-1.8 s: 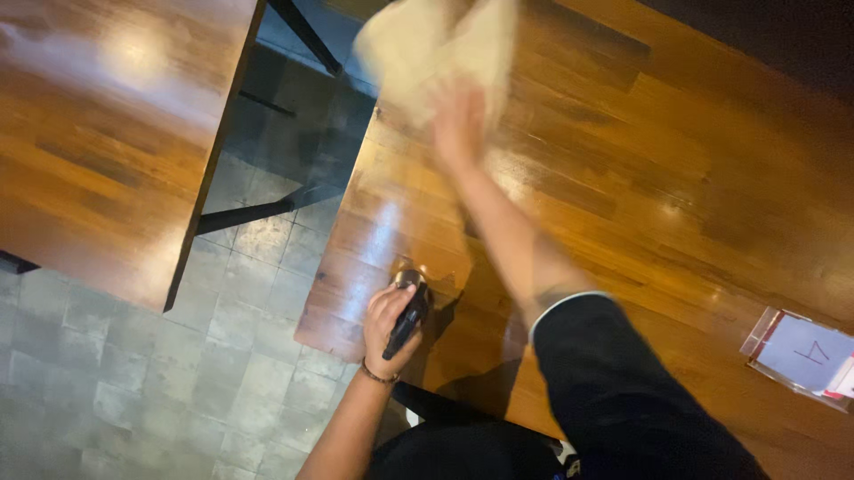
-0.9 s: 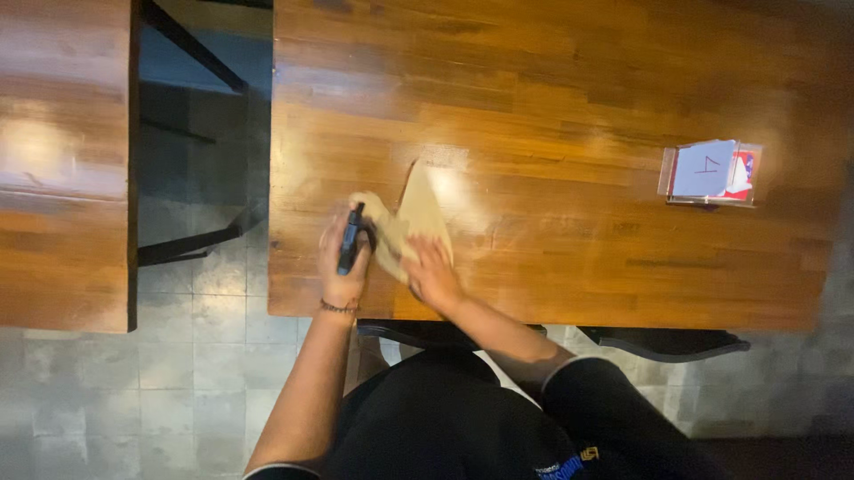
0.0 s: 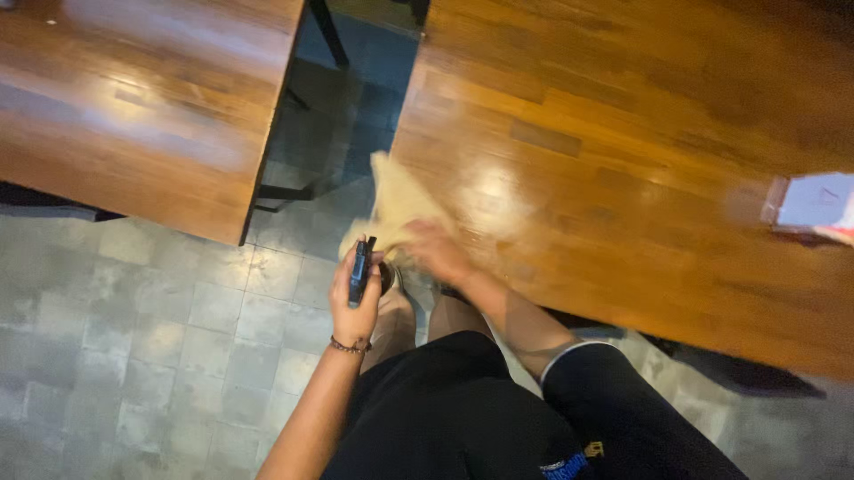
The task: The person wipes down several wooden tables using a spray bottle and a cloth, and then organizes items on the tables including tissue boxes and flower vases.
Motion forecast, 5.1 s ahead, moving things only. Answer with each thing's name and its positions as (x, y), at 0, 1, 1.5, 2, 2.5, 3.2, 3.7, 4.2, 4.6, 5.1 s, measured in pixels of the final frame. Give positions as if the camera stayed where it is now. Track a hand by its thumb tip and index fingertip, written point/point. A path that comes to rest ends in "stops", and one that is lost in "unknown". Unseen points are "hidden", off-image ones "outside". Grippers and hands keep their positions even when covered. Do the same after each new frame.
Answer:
beige cleaning cloth: (398, 207) (584, 253) (526, 237) (756, 301) (671, 172) (674, 26) (683, 17) (806, 88) (688, 235) (713, 271)
dark spray bottle: (367, 273) (433, 204) (495, 196) (544, 192) (522, 197) stops
left hand: (375, 268)/(361, 237) (444, 191)/(430, 153) (511, 189)/(492, 153) (563, 189)/(539, 154) (542, 255)/(518, 226) (605, 236)/(597, 219) (621, 236)/(616, 212) (622, 249)/(619, 225) (623, 281)/(621, 254) (621, 395)/(618, 363)
right hand: (408, 251)/(400, 243) (575, 288)/(575, 271) (523, 289)/(520, 265) (696, 312)/(719, 299) (670, 207)/(667, 189) (680, 72)/(679, 53) (659, 46)/(657, 15) (745, 118)/(764, 88) (674, 282)/(675, 258) (664, 290)/(668, 276)

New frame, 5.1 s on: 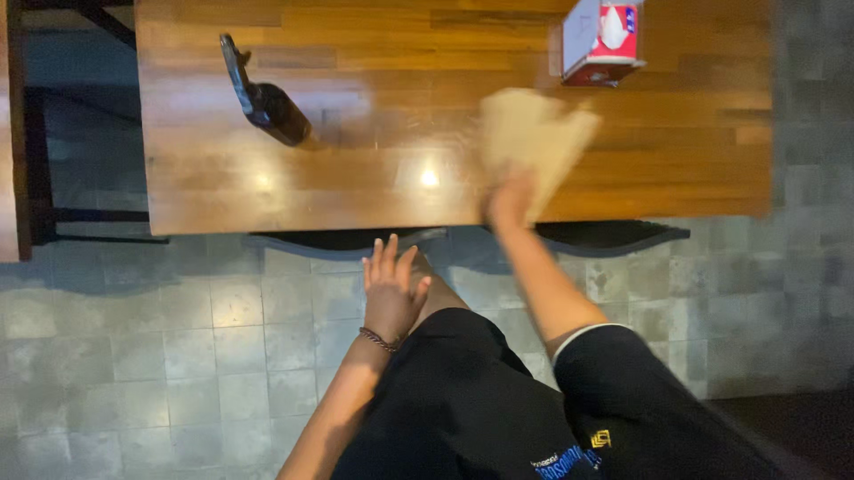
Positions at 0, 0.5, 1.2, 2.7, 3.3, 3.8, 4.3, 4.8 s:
beige cleaning cloth: (534, 140) (602, 155) (623, 139) outside (653, 129) (761, 117) (553, 153) (426, 164)
left hand: (427, 279)/(413, 246) (458, 323)/(443, 288) (598, 227)/(590, 190) (614, 165)/(583, 164) (600, 167)/(574, 161) (595, 203)/(570, 172) (502, 251)/(471, 222) (387, 324)/(350, 304)
right hand: (498, 177)/(499, 162) (586, 213)/(594, 182) (620, 185)/(618, 165) outside (628, 171)/(624, 156) (728, 161)/(742, 128) (518, 205)/(523, 167) (446, 205)/(432, 192)

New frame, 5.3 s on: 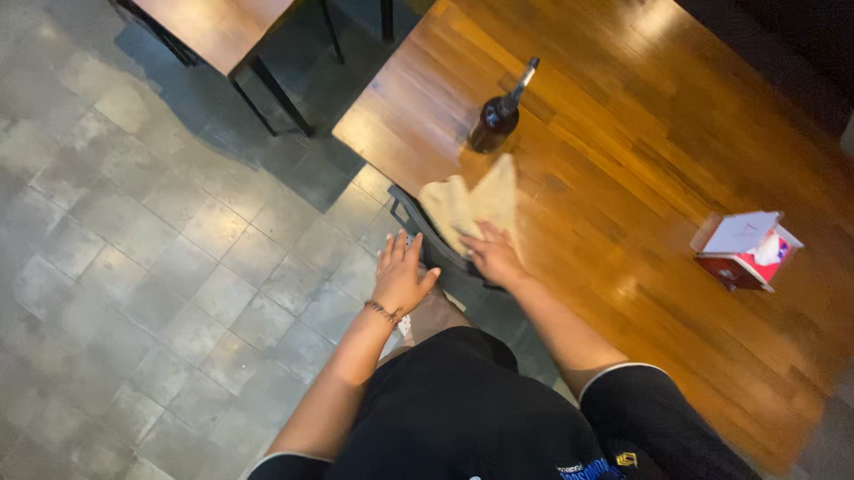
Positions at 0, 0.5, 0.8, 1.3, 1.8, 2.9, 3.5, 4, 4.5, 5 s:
beige cleaning cloth: (474, 207) (543, 196) (628, 196) (602, 177) (443, 107) outside outside outside outside outside
dark spray bottle: (498, 117) (498, 117) (508, 118) (432, 129) (186, 94) outside outside outside outside outside
left hand: (437, 273)/(417, 235) (505, 146)/(493, 98) (515, 129)/(506, 107) (437, 136)/(431, 116) (190, 88)/(187, 81) outside outside outside outside outside
right hand: (472, 255)/(461, 239) (543, 238)/(535, 217) (597, 213)/(614, 200) (548, 184)/(580, 172) (406, 136)/(414, 113) (344, 36)/(358, 10) outside outside outside outside

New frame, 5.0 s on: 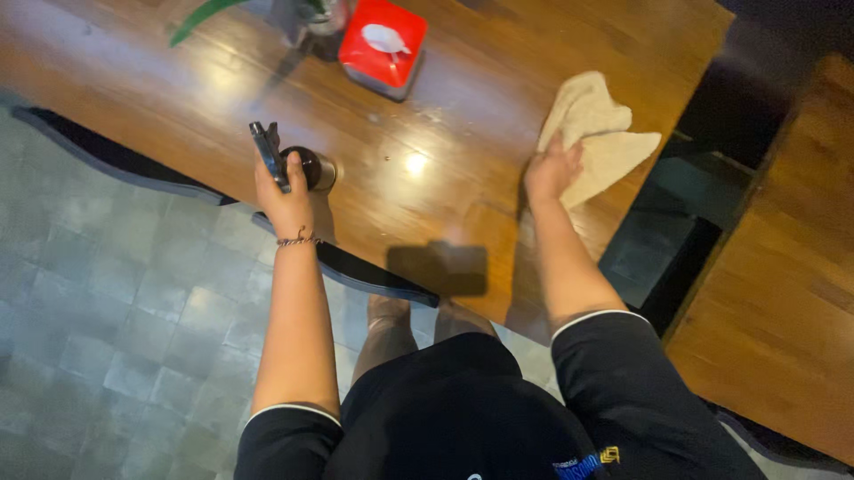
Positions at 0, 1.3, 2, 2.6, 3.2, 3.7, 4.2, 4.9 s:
beige cleaning cloth: (594, 136) (472, 174) (545, 73) (483, 20) (592, 8) (706, 74) (515, 235) (401, 227)
dark spray bottle: (296, 165) (278, 162) stops
left hand: (295, 157)/(269, 135) (431, 235)/(424, 190) (466, 180)/(449, 127) (462, 191)/(450, 132) (464, 190)/(451, 131) (464, 190)/(453, 131) (443, 216)/(437, 166) (300, 211)/(269, 186)
right hand: (538, 152)/(553, 127) (458, 215)/(458, 202) (535, 107)/(534, 92) (473, 56)/(457, 43) (531, 57)/(539, 32) (656, 95)/(677, 73) (518, 263)/(546, 234) (413, 274)/(403, 254)

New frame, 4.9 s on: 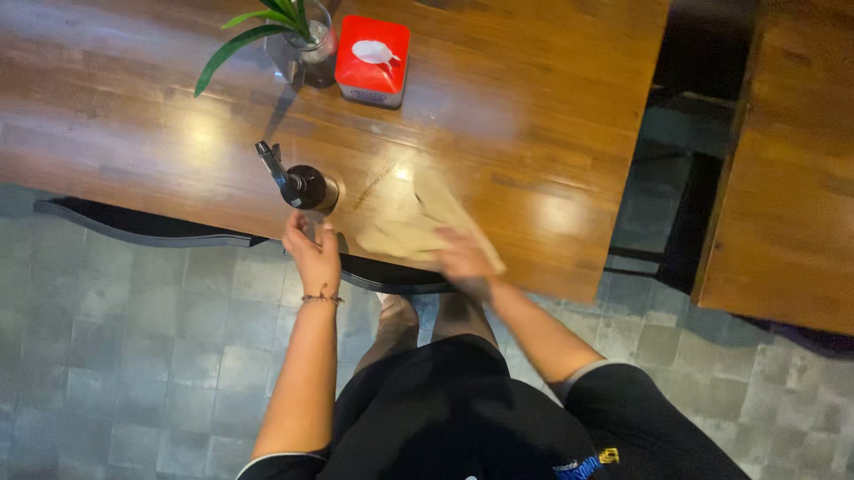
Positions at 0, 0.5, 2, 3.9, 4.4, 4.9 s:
beige cleaning cloth: (424, 224) (508, 222) (563, 69) (546, 66) outside (510, 103)
dark spray bottle: (304, 187) (304, 185) (214, 165) stops
red-topped tissue box: (372, 61) (372, 61) (372, 61) (401, 139) (411, 85) (404, 47)
left hand: (330, 228)/(295, 212) (318, 186)/(269, 159) (380, 161)/(348, 135) (409, 176)/(401, 118) (422, 120)/(408, 56) (428, 76)/(395, 20)
right hand: (447, 265)/(433, 248) (489, 265)/(489, 241) (511, 105)/(523, 81) (498, 115)/(497, 91) outside (488, 143)/(494, 127)

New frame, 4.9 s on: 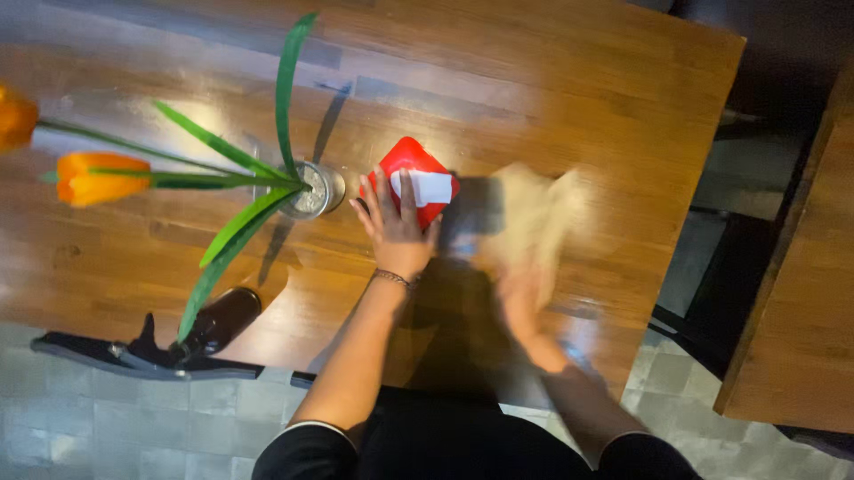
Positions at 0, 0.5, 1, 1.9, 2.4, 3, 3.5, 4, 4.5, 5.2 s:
beige cleaning cloth: (531, 224) (571, 209) (362, 299) (308, 301) (456, 310) (382, 313) (474, 297) (351, 275) (327, 133) (473, 319)
dark spray bottle: (213, 327) (213, 327) (208, 324) (73, 310) stops
glass vase with orange tulips: (308, 189) (308, 189) (308, 189) (308, 189) (308, 189) (310, 186) (305, 221) (258, 272) (215, 294) (265, 287)
left hand: (440, 218)/(401, 171) (334, 328)/(306, 303) (236, 329)/(159, 322) (78, 301)/(55, 290) (115, 329)/(62, 319) (318, 224)/(309, 193) (308, 247)/(302, 237) (257, 301)/(253, 288) (224, 320)/(215, 310) (265, 312)/(258, 299)
right hand: (505, 269)/(512, 248) (568, 264)/(568, 242) (370, 350)/(362, 337) (301, 344)/(290, 323) (431, 342)/(442, 322) (403, 361)/(400, 347) (443, 339)/(447, 317) (348, 271)/(340, 245) (318, 177)/(325, 138) (485, 344)/(486, 320)

